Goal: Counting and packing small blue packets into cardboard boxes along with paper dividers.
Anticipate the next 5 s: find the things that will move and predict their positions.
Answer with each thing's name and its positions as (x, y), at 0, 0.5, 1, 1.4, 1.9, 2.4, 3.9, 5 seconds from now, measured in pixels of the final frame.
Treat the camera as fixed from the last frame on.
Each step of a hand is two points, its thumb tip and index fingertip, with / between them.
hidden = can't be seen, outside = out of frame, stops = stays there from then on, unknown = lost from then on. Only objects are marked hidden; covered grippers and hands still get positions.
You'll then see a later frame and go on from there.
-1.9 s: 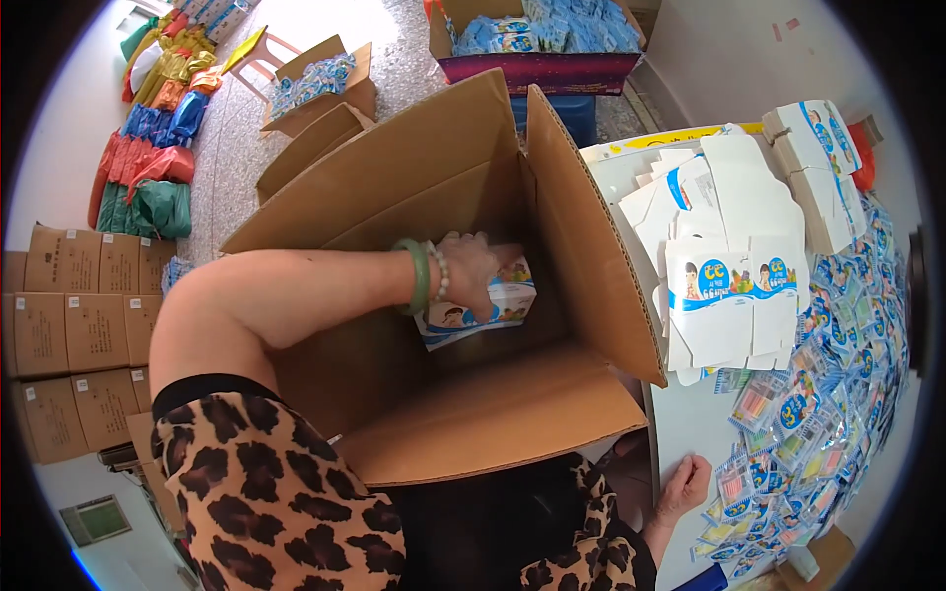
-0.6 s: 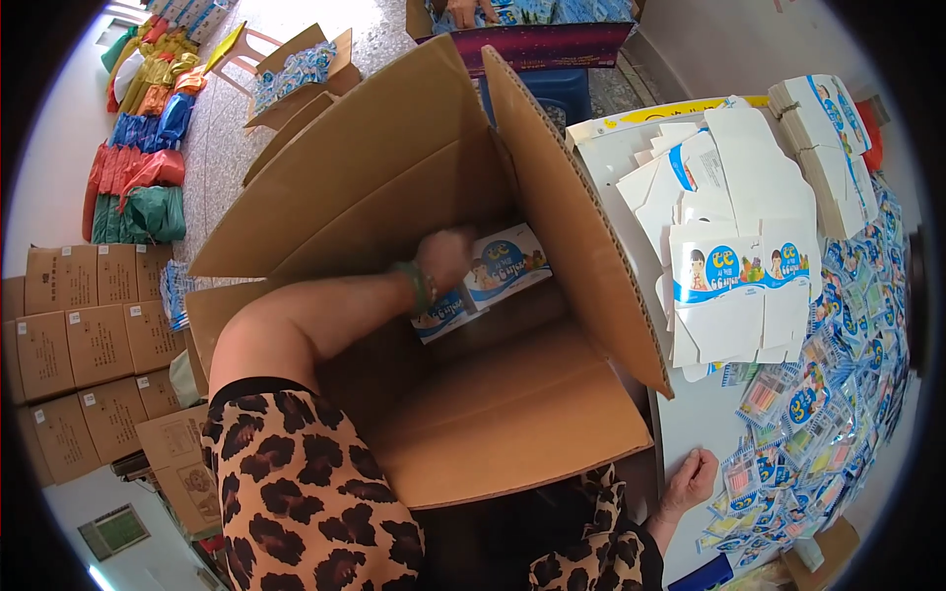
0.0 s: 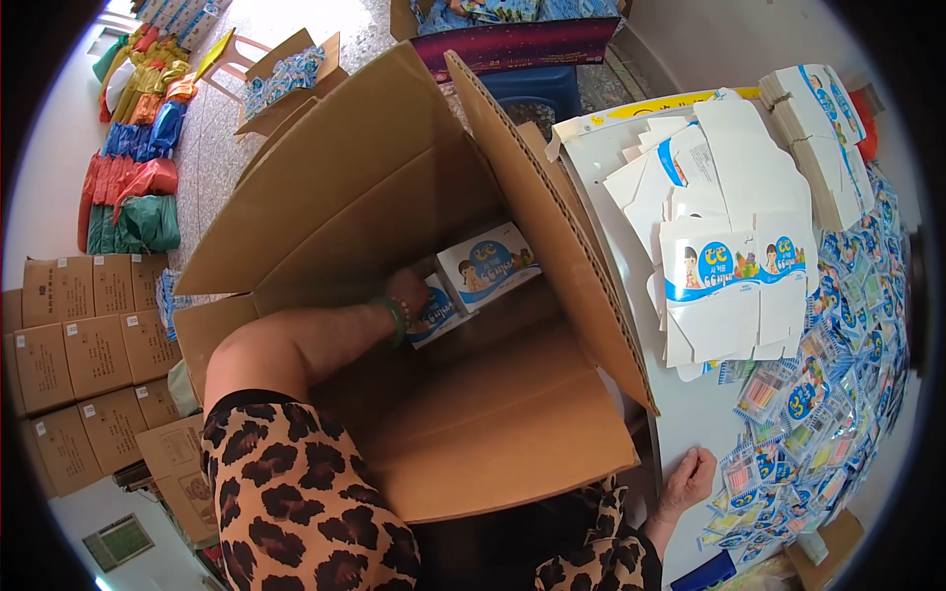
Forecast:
large blue-printed cardboard carton: (436, 295) (436, 295) (436, 295) (436, 295) (436, 295) (372, 287) (333, 348) (381, 319)
closed white and blue box: (489, 266) (489, 266) (499, 286) (488, 293) (428, 301) (398, 299) (395, 300) (426, 285)
closed white and blue box: (436, 310) (442, 349) (438, 355) stops
left hand: (417, 280)/(426, 273) (434, 329)/(443, 316) (522, 310)/(514, 267) (500, 315)/(504, 253) (436, 323)/(453, 261) (421, 309)/(421, 262) (397, 314)/(390, 305) (474, 288)/(457, 263)
right hand: (695, 453)/(693, 453) (697, 451)/(695, 451) (694, 450)/(694, 448) (695, 448)/(695, 446) (693, 447)/(693, 445) (694, 446)/(695, 444) (561, 400)/(542, 410) (545, 453)/(528, 440)

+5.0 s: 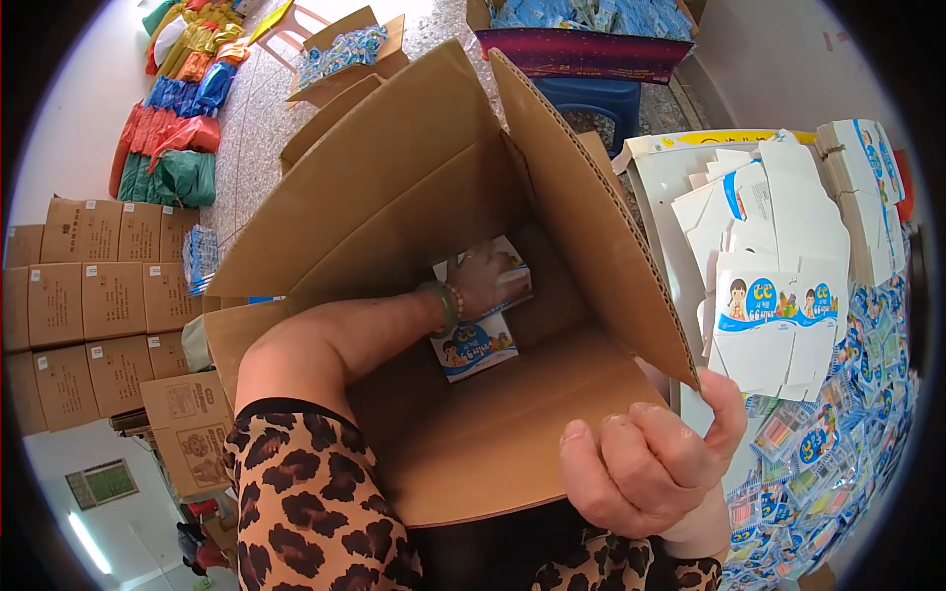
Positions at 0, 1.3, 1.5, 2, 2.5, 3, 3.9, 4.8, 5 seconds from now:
large blue-printed cardboard carton: (466, 303) (460, 336) (428, 503) (466, 341) (427, 326) (451, 319) (466, 318) (481, 321) (475, 321)
closed white and blue box: (485, 276) (480, 289) (480, 297) (510, 275) (494, 277) (499, 264) stops
left hand: (517, 287)/(503, 260) (474, 312)/(463, 284) (464, 278)/(471, 293) (487, 275)/(490, 276) (488, 273)/(494, 289) (487, 263)/(494, 279) (491, 358)/(475, 306) (484, 366)/(474, 311) (496, 358)/(474, 305)
right hand: (596, 458)/(583, 444) (595, 431)/(569, 439) (598, 432)/(577, 439) (601, 422)/(579, 430) (615, 436)/(591, 441) (611, 439)/(591, 446) (603, 442)/(585, 451) stops

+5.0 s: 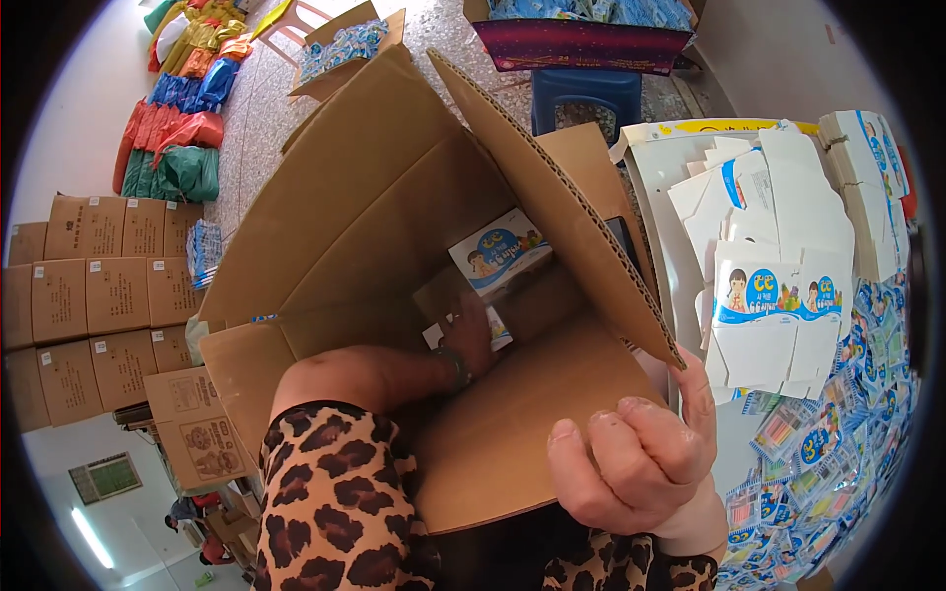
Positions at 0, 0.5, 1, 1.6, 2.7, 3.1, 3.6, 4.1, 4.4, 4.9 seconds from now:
large blue-printed cardboard carton: (451, 303) (450, 297) (452, 304) (438, 324) (452, 321) (448, 310) (450, 320) (419, 342) (419, 341) (421, 282)
closed white and blue box: (500, 251) (500, 251) (500, 251) (470, 279) (432, 307) (429, 299) (430, 303) (408, 365) stops
closed white and blue box: (469, 334) (468, 342) (451, 366) (451, 366) (451, 366) (451, 366) (451, 366) (451, 366) (451, 366) hidden
left hand: (494, 351)/(472, 297) (484, 357)/(477, 298) (474, 284)/(485, 284) (465, 269)/(464, 272) (463, 330)/(495, 288) (457, 327)/(481, 289) (445, 337)/(451, 317) (476, 326)/(472, 318) (486, 319)/(486, 310) (339, 399)/(358, 288)
right hand: (584, 432)/(565, 441) (587, 409)/(561, 413) (592, 420)/(569, 423) (592, 432)/(574, 434) (612, 444)/(597, 450) (600, 427)/(581, 431) (597, 442)/(583, 444) (585, 428)/(568, 428) (579, 421)/(562, 411) (584, 391)/(566, 352)

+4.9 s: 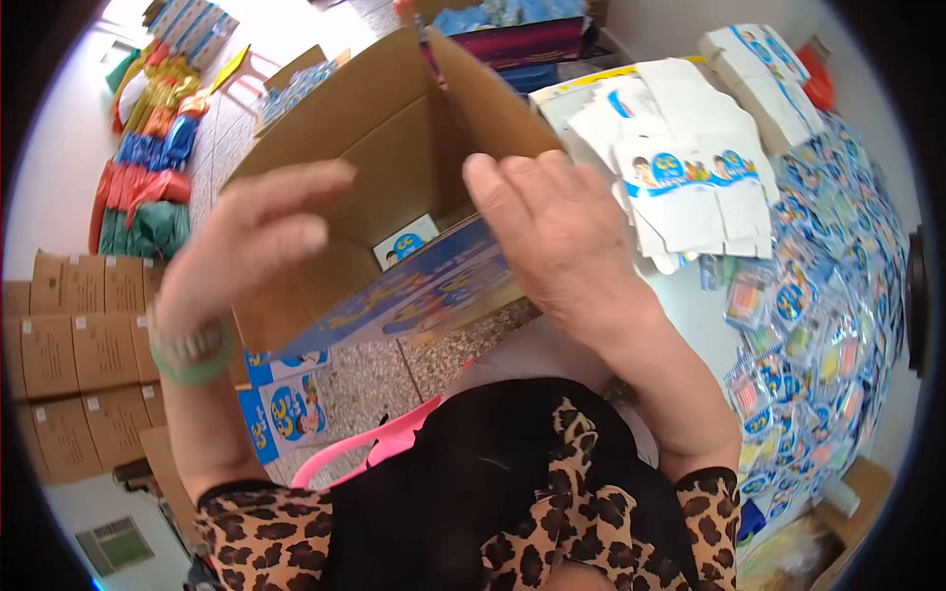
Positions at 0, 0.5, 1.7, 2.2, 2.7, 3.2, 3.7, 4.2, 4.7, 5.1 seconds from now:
foldable white and blue box blank: (695, 177) (695, 177) (690, 174) (728, 199) (771, 265) (753, 310) (736, 320) (754, 384) (677, 386) (708, 380)
left hand: (339, 239)/(350, 181) (428, 289)/(400, 269) (633, 306)/(646, 279) (644, 282)/(648, 267) (692, 276)/(701, 256) (716, 394)/(740, 326) (691, 306)/(704, 293) (643, 367)/(638, 361) (700, 367)/(746, 367) (701, 360)/(736, 358)
right hand: (522, 229)/(493, 188) (680, 367)/(695, 343) (716, 225)/(737, 220) (754, 263)/(752, 262) (776, 343)/(774, 331) (713, 403)/(723, 389) (731, 439)/(747, 425) (748, 423)/(743, 408) (727, 363)/(720, 359) (732, 383)/(735, 352)

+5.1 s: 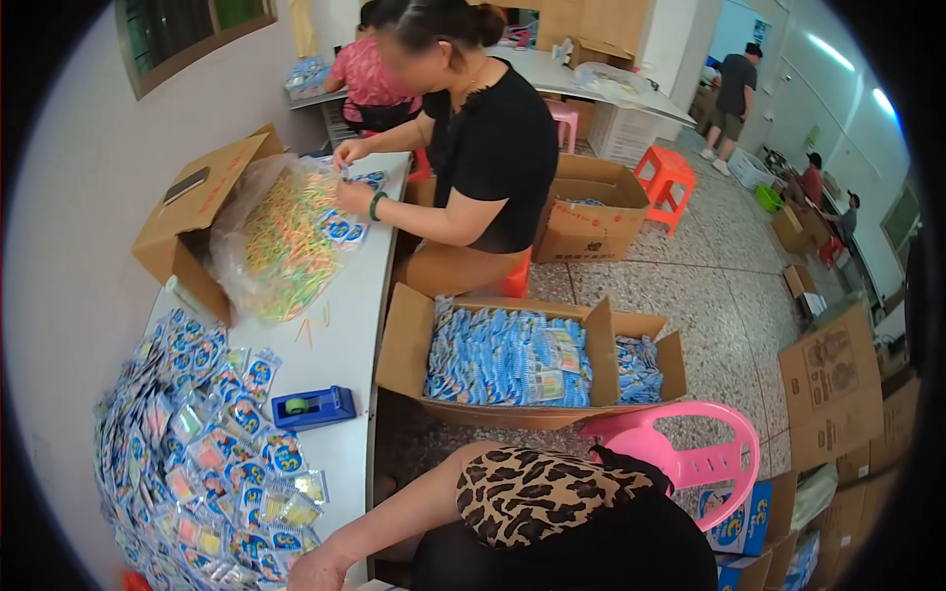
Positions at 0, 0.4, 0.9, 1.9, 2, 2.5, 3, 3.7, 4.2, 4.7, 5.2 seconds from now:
right hand: outside outside/(332, 589) outside outside outside (354, 588)/outside (318, 568)/(293, 559) (329, 578)/(298, 579) outside/(321, 590) (357, 589)/(324, 588) (330, 569)/(341, 565)

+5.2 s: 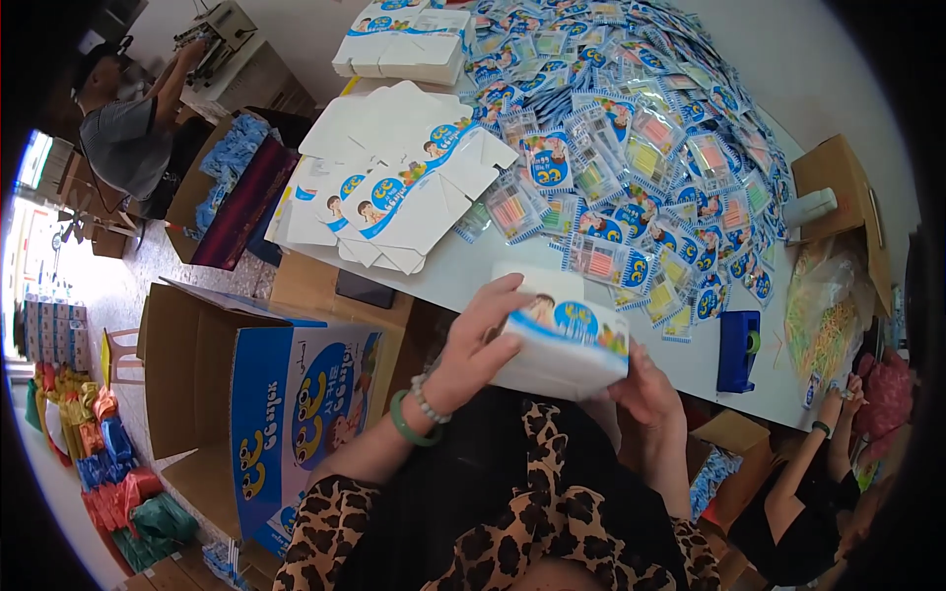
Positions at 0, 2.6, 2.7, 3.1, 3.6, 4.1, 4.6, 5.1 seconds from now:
foldable white and blue box blank: (559, 337) (431, 307) (431, 305) (436, 291) (428, 273) (450, 248) (445, 229) (445, 229)
handful of small blue packets: (599, 244) (603, 117) (609, 109) (655, 52) (679, 72) hidden hidden hidden
small blue and clear packet: hidden (591, 305) (591, 305) (591, 305) (591, 305) (596, 300) (554, 289) (540, 291)
left hand: (517, 332)/(521, 302) (400, 300)/(395, 261) (401, 300)/(396, 261) (409, 287)/(402, 250) (397, 273)/(398, 241) (415, 268)/(417, 242) (546, 321)/(538, 290) (542, 315)/(540, 300)
right hand: (627, 345)/(594, 326) (557, 161)/(550, 146) (570, 148)/(564, 136) (658, 75)/(654, 68) (693, 72)/(689, 56) (590, 323)/(614, 289) (577, 272)/(594, 260) (581, 250)/(588, 242)

